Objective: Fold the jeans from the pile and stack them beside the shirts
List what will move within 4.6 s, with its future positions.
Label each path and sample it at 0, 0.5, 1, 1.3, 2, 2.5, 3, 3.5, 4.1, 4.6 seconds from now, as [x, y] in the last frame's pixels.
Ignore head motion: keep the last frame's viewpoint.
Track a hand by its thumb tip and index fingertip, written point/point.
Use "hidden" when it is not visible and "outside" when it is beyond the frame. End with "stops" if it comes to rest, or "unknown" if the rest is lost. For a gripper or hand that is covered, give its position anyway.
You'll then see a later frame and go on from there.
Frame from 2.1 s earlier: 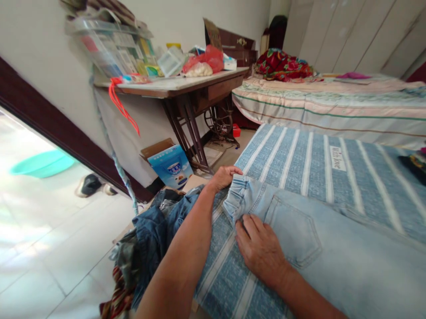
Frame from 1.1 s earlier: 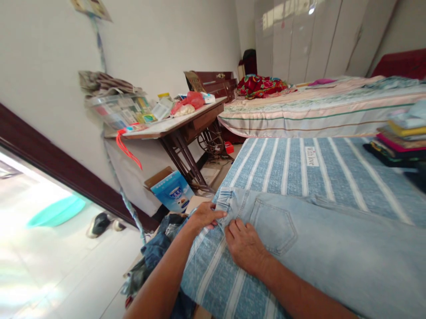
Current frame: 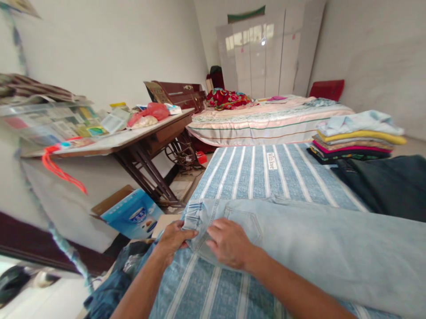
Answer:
light blue jeans: [306, 244] [303, 245] [288, 240] [280, 243] [282, 252] stops
left hand: [199, 230]/[193, 224] [198, 231]/[195, 225] [171, 236]/[170, 228] [171, 241]/[169, 237] [173, 242]/[168, 238] [207, 233]/[201, 222] [257, 251]/[253, 226] [267, 229]/[259, 214] [272, 228]/[262, 210] [272, 229]/[265, 211]
right hand: [210, 242]/[212, 238] [275, 202]/[275, 199] [266, 190]/[265, 193] [251, 199]/[258, 202] [257, 197]/[260, 200] [256, 201]/[259, 197] [255, 197]/[259, 196] [260, 195]/[264, 199] [249, 196]/[257, 198] [251, 196]/[255, 196]

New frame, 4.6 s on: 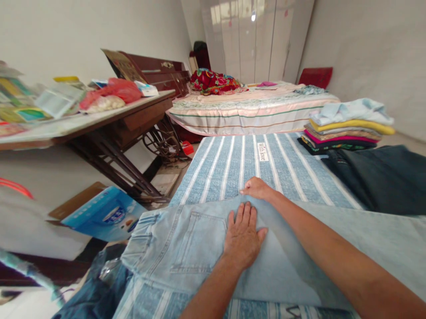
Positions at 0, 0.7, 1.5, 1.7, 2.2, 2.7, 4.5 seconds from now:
light blue jeans: [273, 253] [276, 248] [277, 236] [276, 236] [282, 242] [284, 230] [291, 245]
left hand: [265, 229]/[256, 209] [261, 225]/[258, 208] [275, 212]/[264, 195] [276, 211]/[264, 194] [276, 212]/[268, 195] [293, 212]/[282, 195] [301, 221]/[289, 200]
right hand: [241, 193]/[245, 192] [253, 194]/[256, 193] [286, 196]/[290, 194] [288, 196]/[293, 195] [303, 199]/[309, 199] [392, 206]/[392, 206] unknown

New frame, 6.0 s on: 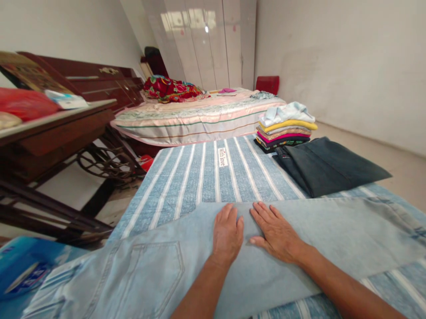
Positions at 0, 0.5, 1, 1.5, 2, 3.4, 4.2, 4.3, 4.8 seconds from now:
light blue jeans: [246, 257] [249, 263] [249, 262] [247, 266] [248, 265] [248, 263] stops
left hand: [240, 219]/[238, 210] [247, 230]/[237, 214] [248, 232]/[239, 216] [247, 231]/[239, 215] [248, 232]/[239, 215] [248, 233]/[244, 219] stops
right hand: [250, 242]/[250, 212] [253, 245]/[252, 217] [254, 244]/[251, 218] [236, 205]/[238, 209] [233, 208]/[239, 211] [235, 209]/[238, 210] [245, 207]/[242, 210] [244, 206]/[242, 210] [240, 203]/[242, 208]

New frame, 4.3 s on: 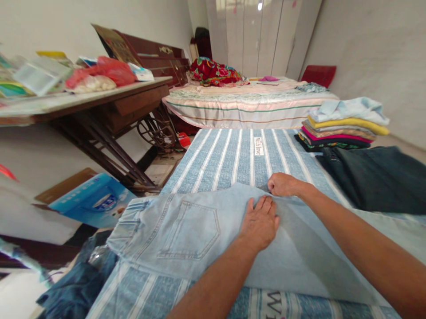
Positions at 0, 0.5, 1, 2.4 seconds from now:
right hand: [277, 193]/[274, 196] [273, 189]/[273, 194] [275, 192]/[279, 194] outside/[271, 277]

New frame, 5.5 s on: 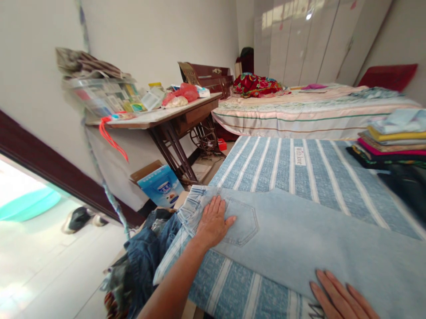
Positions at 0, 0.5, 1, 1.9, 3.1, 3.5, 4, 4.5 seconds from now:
light blue jeans: [313, 244] [313, 244] [313, 244] [313, 244] [313, 244] [313, 244] [313, 244] [306, 220]
left hand: [233, 217]/[224, 202] [235, 211]/[230, 199] [235, 211]/[230, 198] [278, 215]/[271, 198] outside/[420, 246] outside/[422, 249] outside outside

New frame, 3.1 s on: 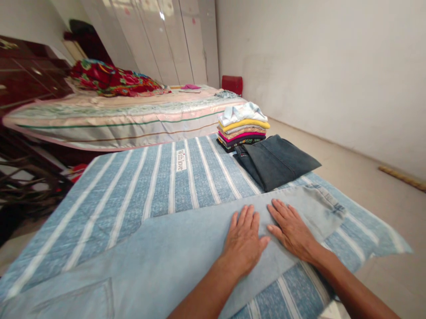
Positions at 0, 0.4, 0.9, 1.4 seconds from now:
left hand: [269, 238]/[258, 214] [268, 238]/[260, 214] [286, 235]/[276, 210] [287, 235]/[276, 210]
right hand: [269, 227]/[268, 208] [277, 226]/[275, 211] [292, 216]/[285, 206] [285, 190]/[283, 192]

